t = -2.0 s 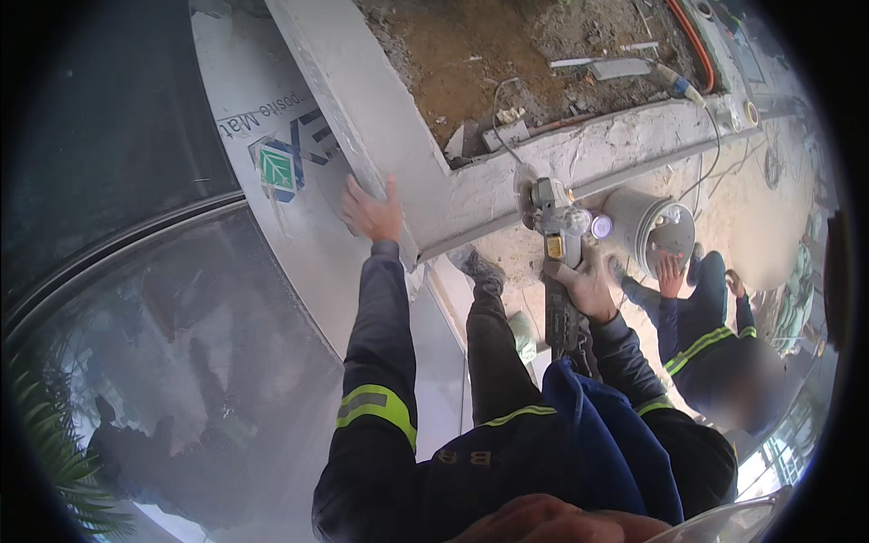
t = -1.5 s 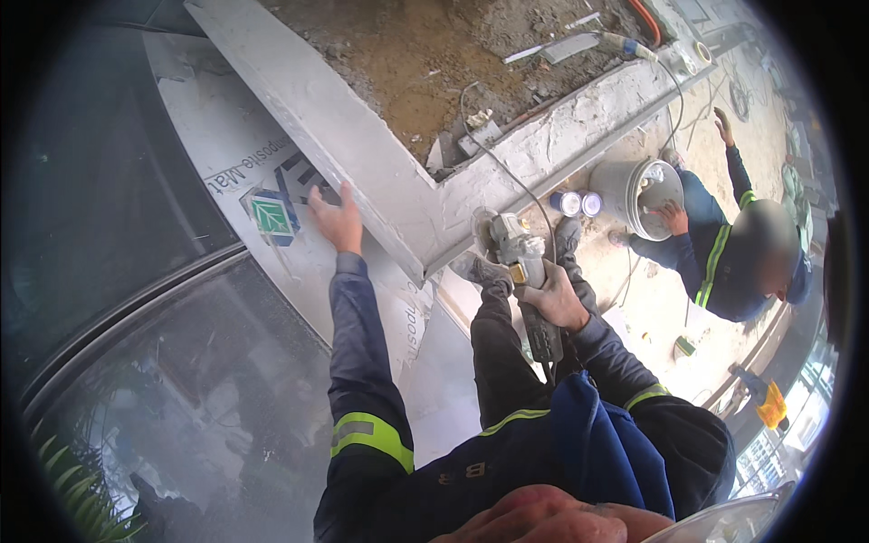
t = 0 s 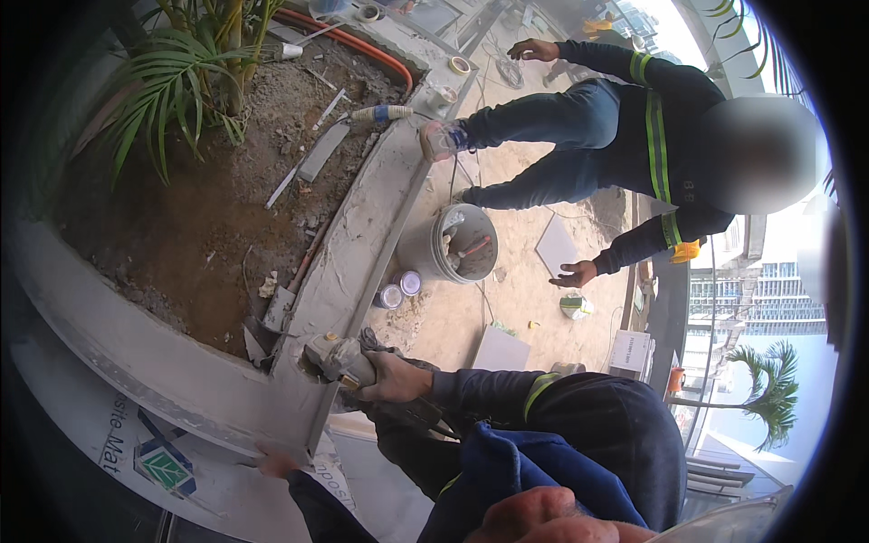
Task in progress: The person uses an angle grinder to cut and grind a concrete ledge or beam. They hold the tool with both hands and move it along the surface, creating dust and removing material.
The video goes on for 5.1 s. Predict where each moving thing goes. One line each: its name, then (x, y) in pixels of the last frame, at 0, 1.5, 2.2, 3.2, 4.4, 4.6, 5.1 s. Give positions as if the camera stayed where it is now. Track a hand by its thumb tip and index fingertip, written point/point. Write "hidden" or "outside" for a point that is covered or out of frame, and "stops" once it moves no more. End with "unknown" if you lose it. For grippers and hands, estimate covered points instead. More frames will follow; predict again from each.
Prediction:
gray corded angle grinder: (348, 364) (320, 366) (322, 383) (348, 392) (346, 400) (345, 409) (339, 420)
left hand: (254, 441)/(260, 458) (266, 439)/(266, 444) (264, 437)/(263, 443) outside outside outside (301, 498)/(315, 495)
right hand: (361, 395)/(361, 372) (340, 391)/(337, 381) (339, 405)/(337, 396) (371, 417)/(370, 400) (372, 427)/(372, 405) (368, 435)/(368, 412) (365, 446)/(363, 423)

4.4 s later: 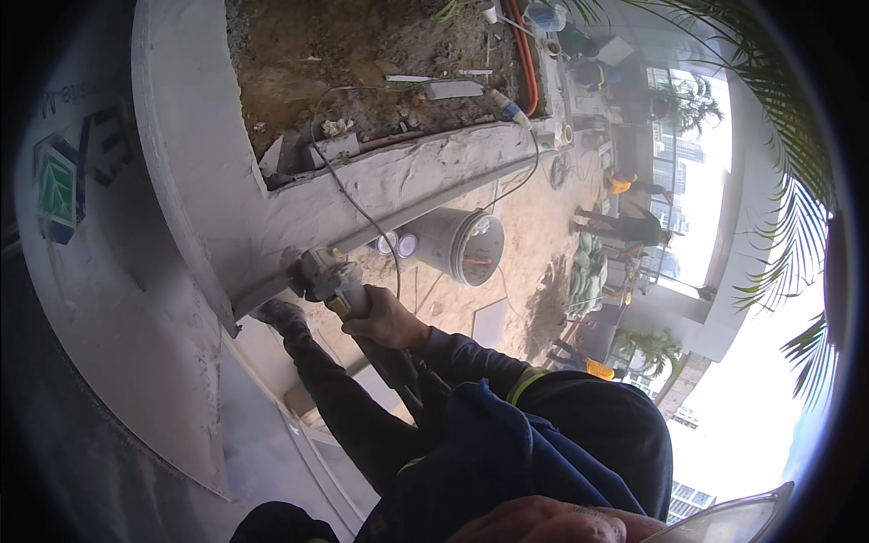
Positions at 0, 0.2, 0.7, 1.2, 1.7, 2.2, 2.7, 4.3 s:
gray corded angle grinder: (335, 281) (332, 287) (326, 291) (362, 224) (402, 206) (398, 177) (348, 190) (174, 192)
left hand: outside outside (222, 352)/(242, 363) (373, 267)/(382, 259) (411, 230)/(398, 225) (437, 212)/(422, 205) (331, 204)/(371, 203) (222, 201)/(228, 186)
right hand: (346, 329)/(354, 306) (341, 333)/(349, 310) (340, 340)/(342, 316) (387, 294)/(382, 256) (443, 284)/(427, 233) (440, 274)/(418, 252) (387, 275)/(378, 265) (257, 239)/(247, 191)

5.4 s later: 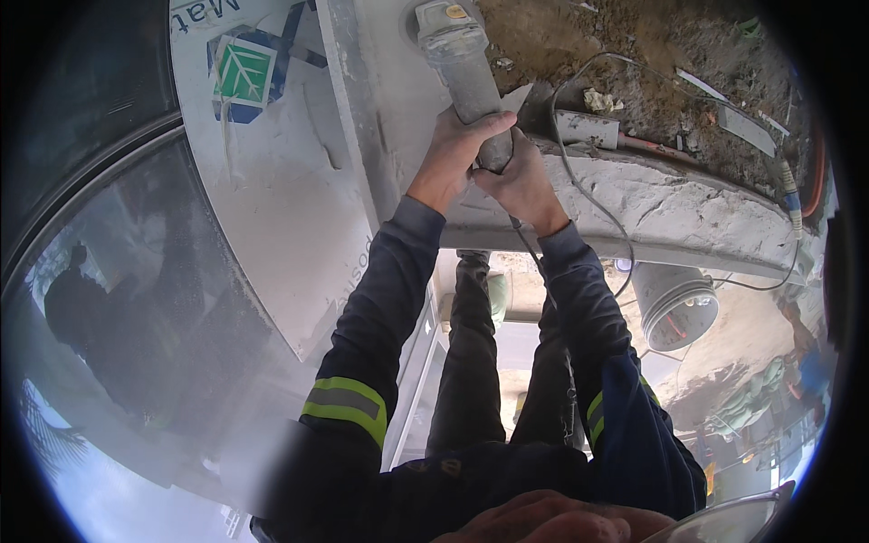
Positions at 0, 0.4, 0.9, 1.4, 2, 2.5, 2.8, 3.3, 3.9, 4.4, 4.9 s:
gray corded angle grinder: (460, 65) (433, 44) (455, 58) (464, 84) (493, 93) (484, 129) (456, 114) (349, 108) (358, 122) (358, 128) (362, 135)
left hand: (511, 117)/(501, 112) (476, 80)/(478, 76) (421, 89)/(494, 91) (519, 154)/(518, 139) (457, 127)/(511, 125) (437, 154)/(507, 156) (526, 172)/(518, 152) (383, 146)/(409, 103) (384, 154)/(411, 119) (382, 159)/(410, 128) (383, 166)/(411, 132)
right hand: (477, 173)/(487, 138) (458, 141)/(472, 98) (474, 161)/(476, 121) (489, 198)/(503, 153) (511, 236)/(498, 212) (485, 253)/(497, 218) (506, 220)/(530, 172) (443, 177)/(451, 117) (435, 186)/(447, 129) (436, 194)/(449, 138) (434, 208)/(446, 150)

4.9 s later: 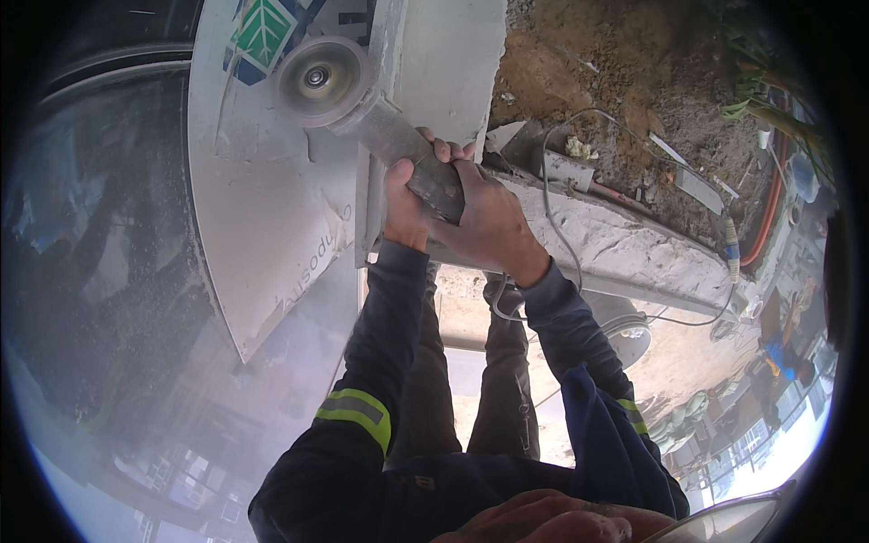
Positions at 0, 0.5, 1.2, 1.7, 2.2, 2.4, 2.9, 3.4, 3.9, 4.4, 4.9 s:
gray corded angle grinder: (380, 128) (409, 128) (392, 127) (394, 125) (382, 127) (381, 127) (387, 124) (375, 136) (374, 139) (380, 139) (402, 132)
left hand: (400, 162)/(428, 137) (429, 184)/(463, 151) (410, 169)/(444, 142) (407, 172)/(448, 143) (392, 170)/(435, 142) (396, 171)/(432, 144) (407, 157)/(432, 133) (399, 167)/(422, 141) (399, 163)/(422, 139) (405, 169)/(429, 144) (423, 171)/(457, 143)
right hand: (432, 215)/(453, 163) (557, 145)/(523, 110) (445, 223)/(473, 177) (444, 221)/(469, 172) (438, 220)/(459, 171) (437, 219)/(459, 168) (437, 221)/(460, 169) (428, 227)/(455, 179) (429, 228)/(453, 181) (435, 229)/(458, 184) (466, 245)/(460, 211)

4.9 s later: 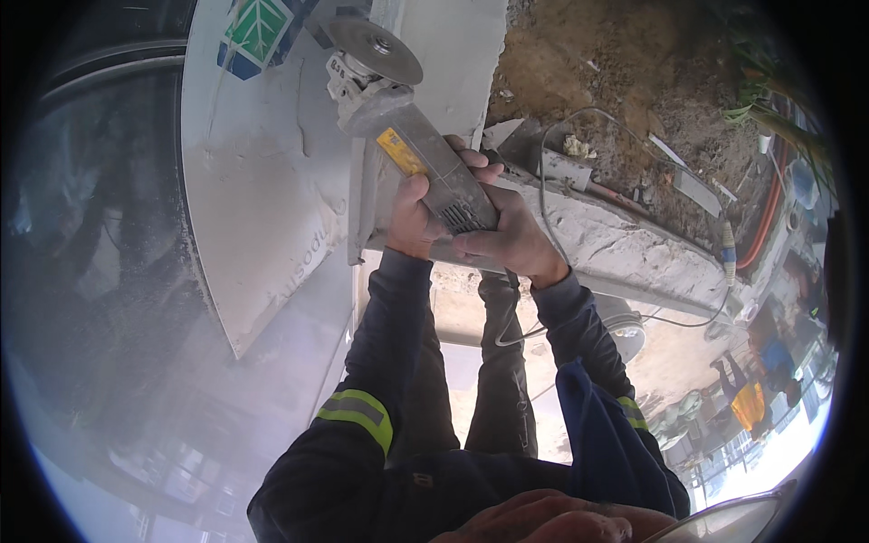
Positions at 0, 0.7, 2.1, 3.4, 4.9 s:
gray corded angle grinder: (399, 129) (473, 63) (460, 61) stops
left hand: (419, 170)/(454, 142) (513, 115)/(504, 108) (491, 90)/(483, 82) stops
right hand: (461, 245)/(456, 210) (467, 153)/(483, 139) (454, 129)/(471, 121) (460, 138)/(471, 115) (457, 137)/(466, 121)

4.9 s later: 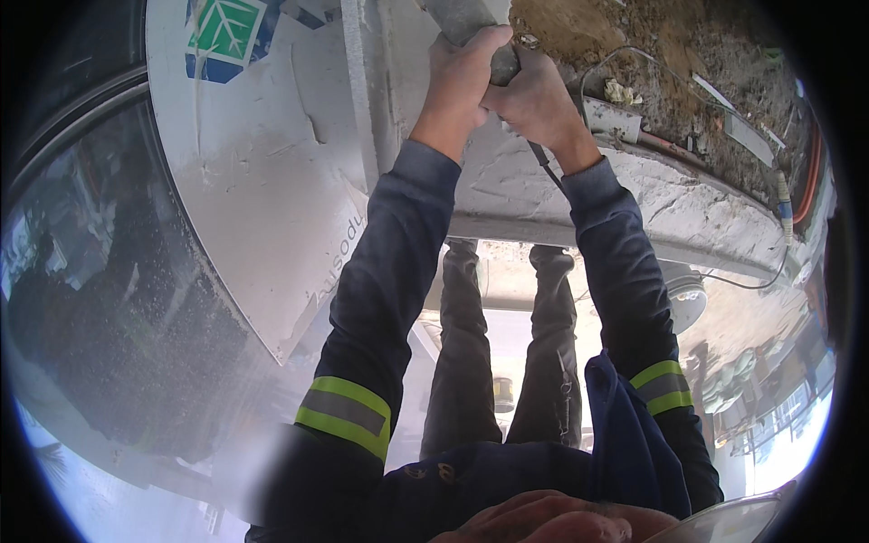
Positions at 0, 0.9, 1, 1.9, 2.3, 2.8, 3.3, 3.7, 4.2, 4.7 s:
gray corded angle grinder: (463, 14) (471, 15) (468, 17) (465, 18) (473, 20) (466, 27) (463, 20) (475, 28) (462, 34) (465, 31)
left hand: (505, 30)/(495, 28) outside outside (489, 19)/(490, 22) outside (502, 38)/(496, 32) (487, 18)/(485, 20) (473, 1)/(476, 2) (498, 45)/(491, 40) (491, 34)/(493, 33)
right hand: (477, 94)/(485, 75) (456, 61)/(476, 60) (455, 62)/(476, 60) (464, 80)/(482, 77) (456, 56)/(472, 47) (473, 100)/(484, 81) (463, 84)/(479, 80) (453, 63)/(467, 47) (466, 109)/(474, 84) (465, 99)/(473, 78)

